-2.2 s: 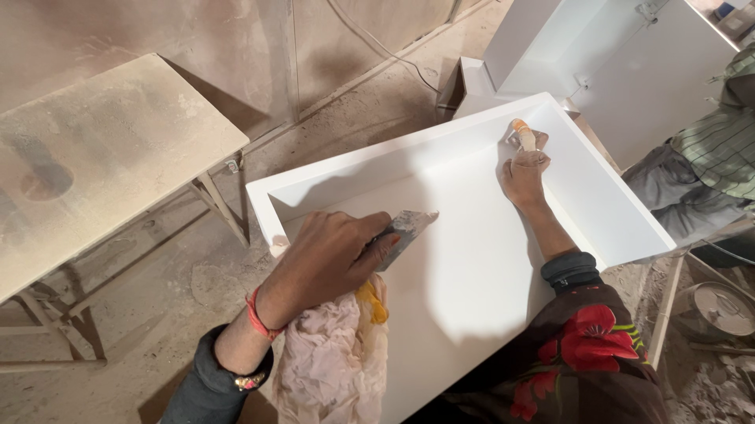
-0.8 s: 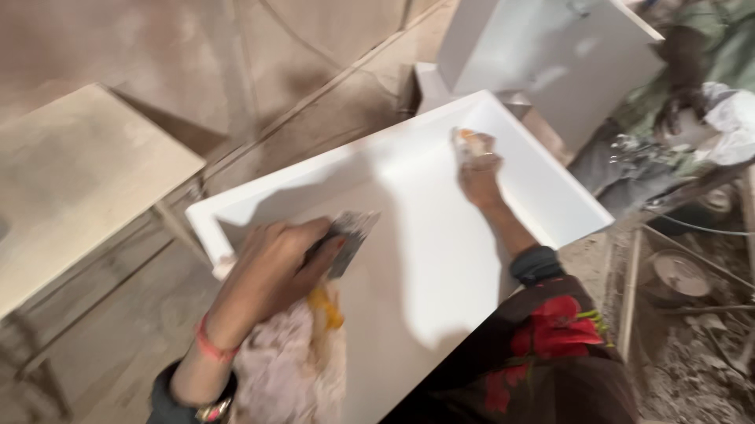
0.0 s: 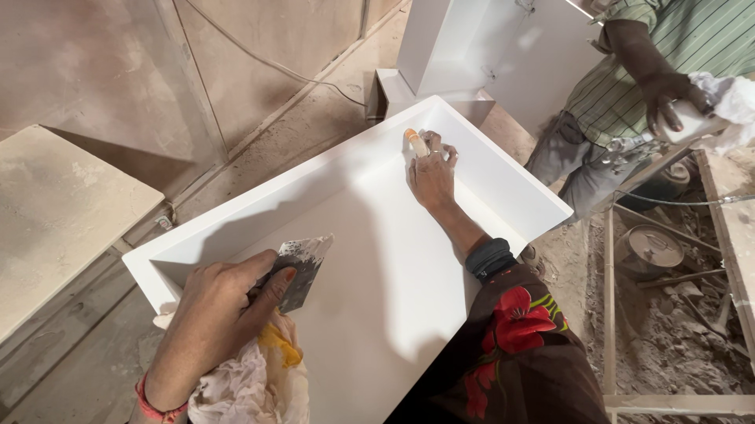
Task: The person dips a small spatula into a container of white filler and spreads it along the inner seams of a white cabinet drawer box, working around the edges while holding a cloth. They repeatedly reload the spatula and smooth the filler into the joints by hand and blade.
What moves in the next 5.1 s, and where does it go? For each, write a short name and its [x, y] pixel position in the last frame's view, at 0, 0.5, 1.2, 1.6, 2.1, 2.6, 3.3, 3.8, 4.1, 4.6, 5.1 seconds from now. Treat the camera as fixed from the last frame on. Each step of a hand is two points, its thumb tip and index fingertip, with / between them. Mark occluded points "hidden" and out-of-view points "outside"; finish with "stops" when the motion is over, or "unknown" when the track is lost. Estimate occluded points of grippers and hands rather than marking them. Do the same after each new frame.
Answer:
metal scraper blade with white filler: [300, 269] [290, 264] [284, 262] [291, 254] [296, 251] [289, 249] [265, 256] stops
crumpled white and yellow cloth: [254, 380] [244, 370] [240, 378] [246, 383] [249, 382] [243, 384] [228, 338] [219, 344] [228, 336] [225, 339] [219, 344]
left hand: [293, 277]/[281, 281] [281, 270]/[267, 279] [274, 267]/[254, 279] [283, 258]/[268, 269] [288, 255]/[273, 268] [281, 250]/[272, 252] [262, 256]/[256, 247] [262, 263]/[256, 246] [259, 259]/[255, 248] stops
right hand: [410, 157]/[415, 132] [397, 158]/[407, 132] [408, 158]/[412, 129] [402, 156]/[412, 147] [391, 159]/[400, 134] [439, 174]/[462, 155] [380, 264]/[389, 237] [379, 262]/[388, 238] [381, 264]/[393, 233] [379, 264]/[392, 233] [378, 264]/[384, 247]

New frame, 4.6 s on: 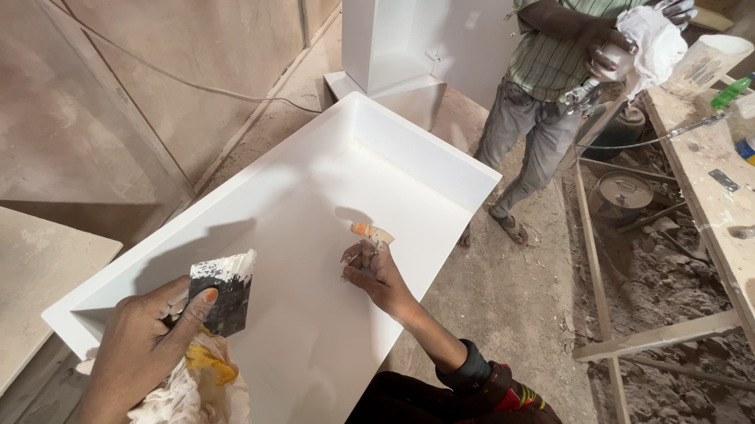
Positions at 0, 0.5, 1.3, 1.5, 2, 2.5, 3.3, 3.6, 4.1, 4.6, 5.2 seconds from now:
metal scraper blade with white filler: [221, 293] [222, 292] [232, 263] [231, 270] [236, 270] [240, 272] [245, 276] [242, 278] [245, 283] [255, 283] [248, 282]
crumpled white and yellow cloth: [198, 385] [191, 392] [205, 409] [209, 418] [217, 416] outside outside outside outside outside outside
left hand: [215, 294]/[211, 287] [214, 293]/[210, 281] [223, 265]/[216, 263] [227, 269]/[225, 264] [229, 270]/[218, 276] [234, 276]/[222, 291] [237, 285]/[226, 299] [236, 285]/[223, 295] [238, 289]/[223, 304] [249, 292]/[236, 309] [243, 282]/[224, 298]
right hand: [348, 271]/[353, 237] [348, 271]/[350, 253] [272, 279]/[268, 237] [274, 288]/[270, 246] [369, 167]/[384, 120] [347, 150]/[353, 115] [329, 167]/[342, 138] [314, 175]/[330, 145] [355, 148]/[365, 114] [353, 155]/[365, 131] [327, 178]/[330, 141]

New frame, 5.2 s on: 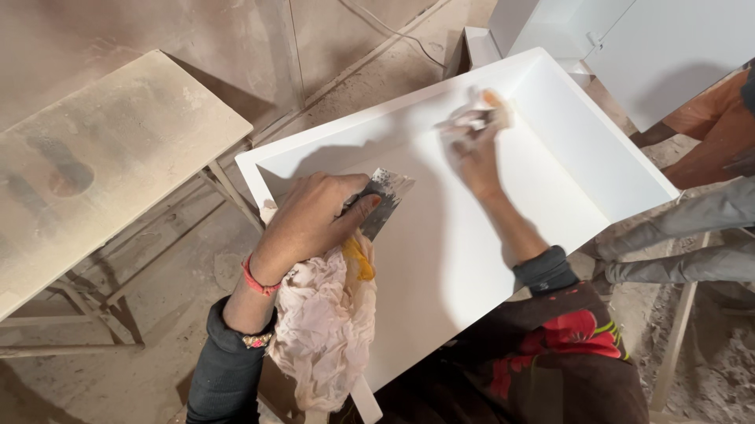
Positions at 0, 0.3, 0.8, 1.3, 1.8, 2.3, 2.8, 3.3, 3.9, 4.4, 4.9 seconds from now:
metal scraper blade with white filler: [382, 200] [385, 198] [388, 199] [388, 194] [383, 200] [381, 200] [376, 191] [373, 185] [348, 167] [354, 170] [362, 172]
crumpled white and yellow cloth: [324, 320] [326, 322] [330, 322] [332, 317] [327, 317] [325, 316] [322, 312] [328, 303] [328, 304] [332, 305] [335, 307]
left hand: [379, 199]/[357, 206] [379, 198]/[361, 206] [381, 199]/[364, 206] [383, 194]/[367, 201] [378, 199]/[364, 196] [377, 197]/[360, 199] [371, 189]/[369, 178] [369, 184]/[362, 182] [343, 163]/[345, 153] [348, 167]/[350, 156] [355, 169]/[346, 174]
right hand: [460, 134]/[478, 98] [501, 122]/[520, 90] [449, 128]/[457, 105] [487, 119]/[503, 86] [419, 156]/[414, 117] [442, 133]/[449, 110] [432, 164]/[454, 128] [411, 186]/[419, 173] [465, 155]/[484, 123] [452, 153]/[474, 123] [463, 150]/[487, 115]

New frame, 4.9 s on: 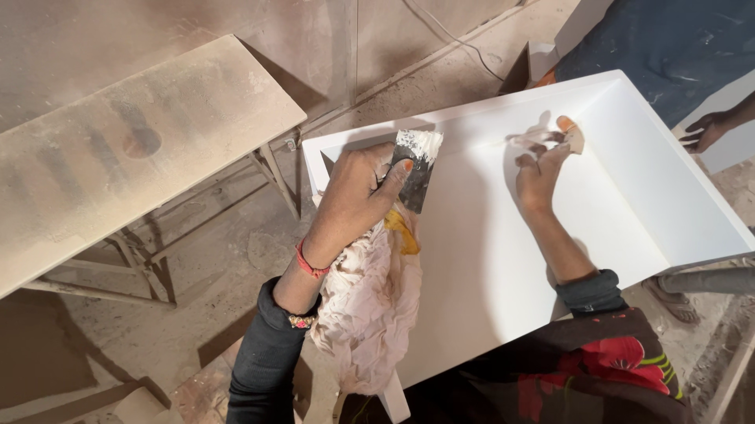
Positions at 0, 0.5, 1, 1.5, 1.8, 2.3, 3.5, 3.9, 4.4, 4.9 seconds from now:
metal scraper blade with white filler: [415, 168] [416, 169] [408, 173] [399, 166] [399, 164] [400, 163] [394, 152] [360, 121] [285, 329] outside
crumpled white and yellow cloth: [368, 302] [369, 305] [361, 300] [354, 297] [353, 295] [358, 291] [346, 246] [343, 238] [292, 406] outside
left hand: [408, 164]/[398, 168] [413, 163]/[413, 152] [405, 163]/[400, 165] [394, 159]/[382, 171] [395, 157]/[398, 152] [395, 155]/[396, 155] [386, 144]/[392, 141] [342, 112]/[356, 101] [278, 298]/[295, 280] [215, 392]/[220, 371]
right hand: [517, 161]/[549, 127] [503, 156]/[515, 134] [543, 138]/[571, 115] [540, 134]/[581, 110] [494, 169]/[509, 126] [510, 149]/[525, 119] [435, 164]/[446, 132] [453, 157]/[481, 103] [414, 171]/[396, 168] [381, 193]/[357, 202]

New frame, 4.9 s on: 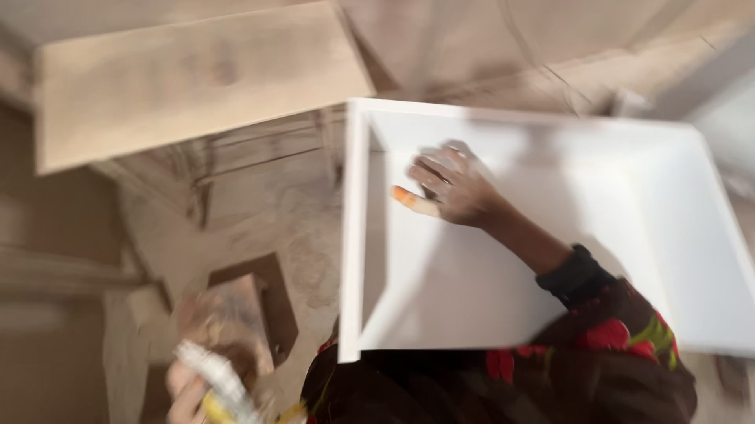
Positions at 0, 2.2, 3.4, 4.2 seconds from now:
metal scraper blade with white filler: [218, 379] hidden [208, 80] [268, 95]
crumpled white and yellow cloth: [242, 412] hidden [176, 221] [243, 230]
right hand: [422, 193]/[396, 194] [534, 287]/[574, 272] [360, 169]/[376, 122] [347, 174]/[322, 161]

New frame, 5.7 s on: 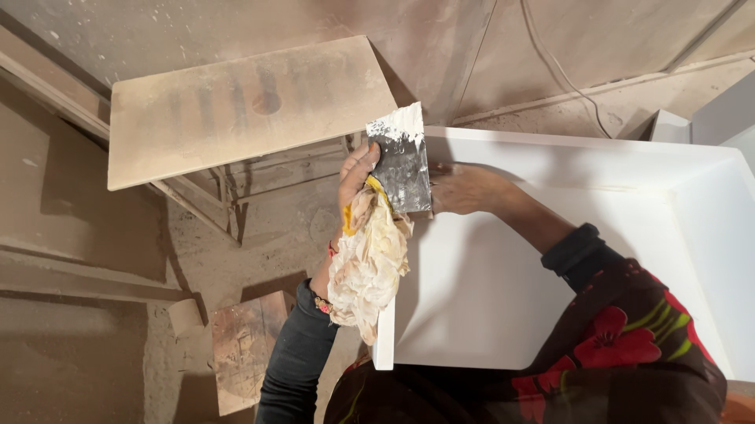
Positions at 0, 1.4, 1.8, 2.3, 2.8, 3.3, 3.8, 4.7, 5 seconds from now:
metal scraper blade with white filler: [400, 159] [439, 176] [438, 175] [396, 157] [397, 160] [400, 155] [428, 172] [433, 177] [432, 178]
crumpled white and yellow cloth: [370, 259] [385, 266] [384, 264] [369, 262] [367, 262] [369, 260] [379, 262] stops
left hand: [366, 218]/[384, 214] [428, 164]/[442, 161] [424, 161]/[438, 159] [370, 151]/[382, 147] [370, 153]/[384, 144] [374, 148]/[391, 145] [418, 160]/[430, 158] [423, 163]/[437, 161] [423, 167]/[438, 162]
right hand: [432, 197]/[409, 191] [491, 178]/[488, 157] [497, 170]/[512, 128] [460, 206]/[439, 199] [433, 196]/[426, 188] [486, 197]/[467, 189] [504, 172]/[521, 142] [544, 208]/[581, 175] [537, 207]/[578, 176]

